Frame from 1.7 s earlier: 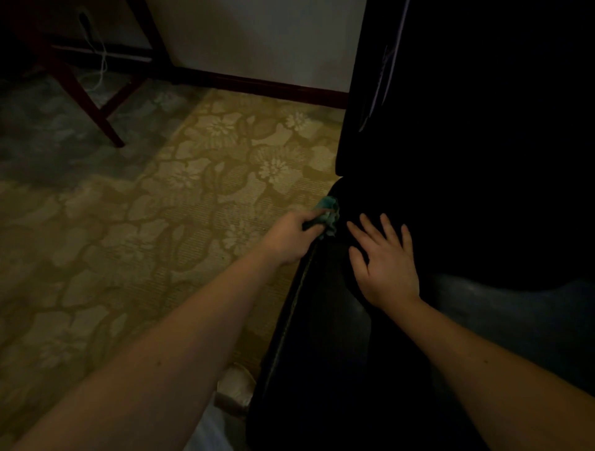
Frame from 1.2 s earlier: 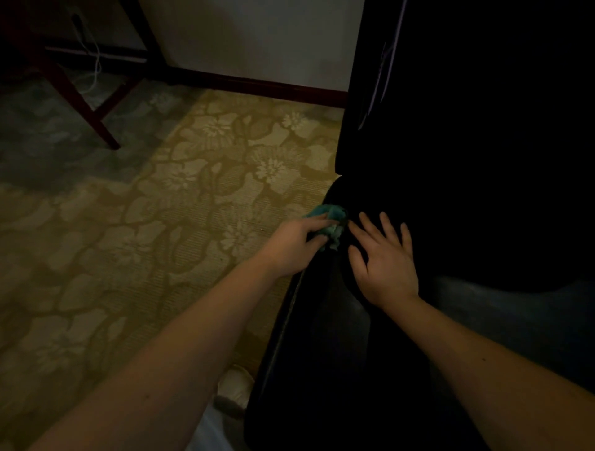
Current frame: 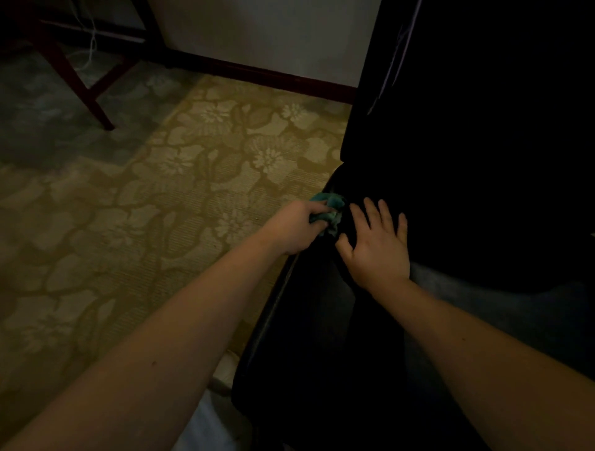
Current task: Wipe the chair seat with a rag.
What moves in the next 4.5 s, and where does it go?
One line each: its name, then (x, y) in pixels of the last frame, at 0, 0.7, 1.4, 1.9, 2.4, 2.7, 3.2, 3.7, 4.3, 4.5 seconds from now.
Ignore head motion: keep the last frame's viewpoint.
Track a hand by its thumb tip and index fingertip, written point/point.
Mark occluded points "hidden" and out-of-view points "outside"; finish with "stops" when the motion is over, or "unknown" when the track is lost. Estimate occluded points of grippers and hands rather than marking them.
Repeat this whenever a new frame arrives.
green rag: (329, 211) (325, 216) (316, 236) (321, 229) (318, 236) (308, 256) (308, 257) (310, 245) (307, 256) (303, 275)
black leather swivel chair: (460, 223) (467, 222) (469, 229) (472, 228) (465, 233) stops
left hand: (325, 221)/(333, 207) (321, 229)/(330, 212) (311, 252)/(322, 234) (318, 243)/(327, 225) (313, 249)/(322, 232) (302, 272)/(317, 254) (303, 274)/(315, 254) (305, 260)/(316, 243) (301, 273)/(313, 254) (291, 291)/(307, 270)
right hand: (342, 234)/(357, 206) (332, 273)/(352, 229) (324, 304)/(354, 245) (325, 302)/(356, 245) (327, 308)/(353, 248) (327, 308)/(354, 248) (324, 302)/(354, 245) (323, 293)/(356, 239) (327, 306)/(354, 246) (327, 311)/(352, 250)

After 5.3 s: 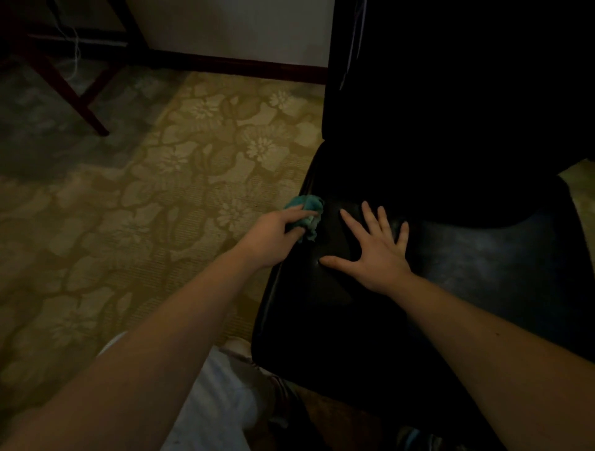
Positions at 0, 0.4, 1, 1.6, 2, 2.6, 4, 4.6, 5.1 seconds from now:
green rag: (307, 214) (298, 242) (305, 224) (294, 248) (292, 247) (293, 254) (296, 282) (297, 310) (291, 329)
black leather swivel chair: (440, 184) (440, 184) (440, 184) (440, 184) (440, 184) (433, 188) (434, 199) (439, 199) (439, 199)
left hand: (302, 229)/(316, 211) (296, 255)/(312, 236) (296, 213)/(291, 207) (286, 250)/(291, 227) (289, 249)/(286, 230) (288, 265)/(288, 240) (281, 290)/(280, 280) (282, 314)/(282, 304) (277, 335)/(275, 328)
right hand: (321, 258)/(343, 208) (322, 260)/(344, 209) (322, 255)/(344, 207) (315, 265)/(335, 221) (311, 279)/(330, 229) (312, 281)/(331, 231) (310, 336)/(320, 271) (313, 339)/(320, 275) (313, 340)/(319, 275)

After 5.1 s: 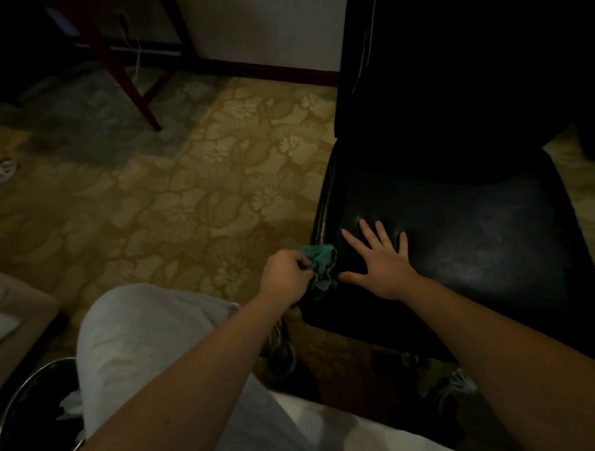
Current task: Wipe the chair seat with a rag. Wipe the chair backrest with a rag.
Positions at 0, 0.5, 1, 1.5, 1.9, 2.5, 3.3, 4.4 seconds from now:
green rag: (320, 267) (316, 280) (314, 292) (321, 295) (326, 280) (324, 294) (325, 248) (292, 157)
black leather swivel chair: (443, 166) (443, 166) (443, 166) (443, 166) (443, 166) (442, 170) (438, 148) (413, 84)
left hand: (309, 269)/(307, 266) (309, 287)/(307, 282) (307, 299)/(303, 293) (316, 302)/(311, 297) (320, 286)/(317, 280) (316, 298)/(312, 293) (318, 251)/(314, 246) (284, 162)/(282, 152)
right hand: (337, 273)/(344, 227) (338, 276)/(345, 229) (338, 274)/(345, 228) (340, 276)/(345, 230) (345, 280)/(348, 233) (346, 281)/(348, 234) (376, 272)/(368, 249) (345, 120)/(349, 61)

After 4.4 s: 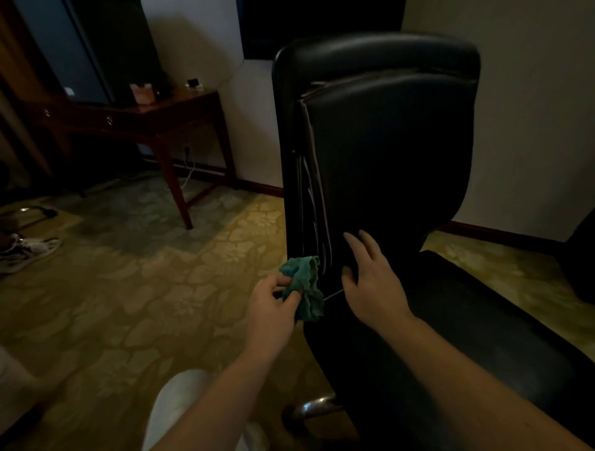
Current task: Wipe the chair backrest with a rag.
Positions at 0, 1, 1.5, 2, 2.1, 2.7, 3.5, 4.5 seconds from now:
green rag: (303, 286) (309, 212) (309, 213) (324, 177) (326, 175) (323, 171) (315, 152) (306, 141)
black leather swivel chair: (395, 242) (389, 232) (377, 232) (367, 237) (367, 236) (361, 234) stops
left hand: (296, 289)/(296, 282) (307, 209)/(300, 211) (310, 219)/(303, 222) (276, 159)/(271, 140) (275, 150)/(274, 132) (274, 145)/(280, 147) (275, 145)/(281, 140) (275, 149)/(286, 140)
right hand: (343, 266)/(347, 229) (318, 246)/(334, 204) (312, 233)/(326, 209) (340, 152)/(349, 132) (340, 152)/(360, 129) (320, 198)/(326, 158) (322, 186)/(307, 149) (315, 161)/(306, 122)

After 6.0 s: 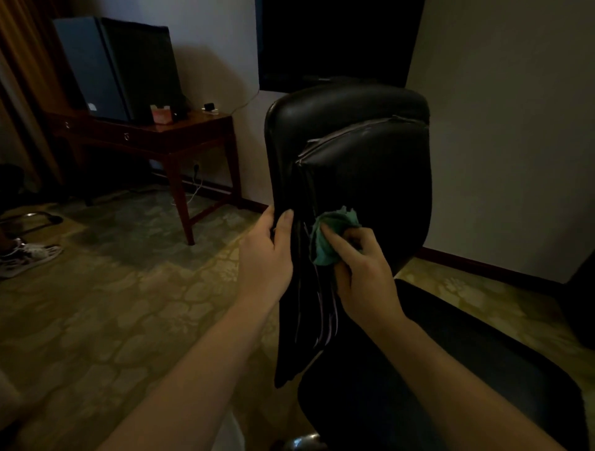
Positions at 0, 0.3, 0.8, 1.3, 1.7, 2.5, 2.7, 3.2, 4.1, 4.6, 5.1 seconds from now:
green rag: (333, 234) (320, 190) (325, 197) (322, 196) (329, 238) (323, 212) (331, 250) (334, 254) (332, 245) (335, 256) (338, 281)
left hand: (287, 208)/(287, 198) (289, 222)/(289, 200) (289, 221)/(286, 200) (290, 220)/(285, 202) (288, 219)/(285, 202) (287, 220)/(286, 205) (289, 223)/(288, 206) (287, 225)/(286, 208) (288, 243)/(292, 228) (289, 266)/(293, 253) (288, 268)/(292, 254)
right hand: (336, 259)/(327, 227) (327, 212)/(319, 179) (329, 217)/(322, 186) (325, 217)/(321, 186) (331, 259)/(326, 228) (328, 232)/(322, 204) (335, 274)/(329, 246) (338, 277)/(330, 248) (339, 265)/(330, 236) (341, 276)/(333, 248) (344, 301)/(336, 272)

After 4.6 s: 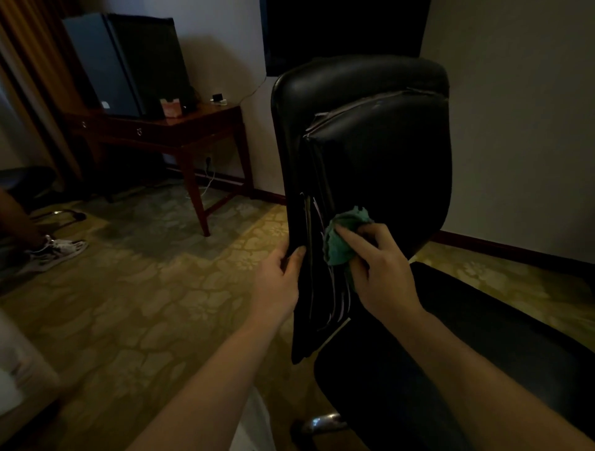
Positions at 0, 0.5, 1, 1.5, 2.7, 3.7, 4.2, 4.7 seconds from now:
green rag: (345, 235) (350, 260) (350, 286) (350, 279) (351, 285) (349, 242) (359, 290) (358, 306)
left hand: (300, 247)/(303, 234) (298, 248)/(302, 235) (301, 253)/(303, 236) (302, 256)/(298, 236) (301, 273)/(296, 240) (302, 276)/(297, 243) stops
right hand: (352, 255)/(343, 226) (356, 280)/(347, 251) (353, 309)/(347, 277) (354, 304)/(348, 272) (355, 305)/(351, 281) (356, 261)/(351, 234) (362, 304)/(356, 280) (360, 321)/(355, 298)

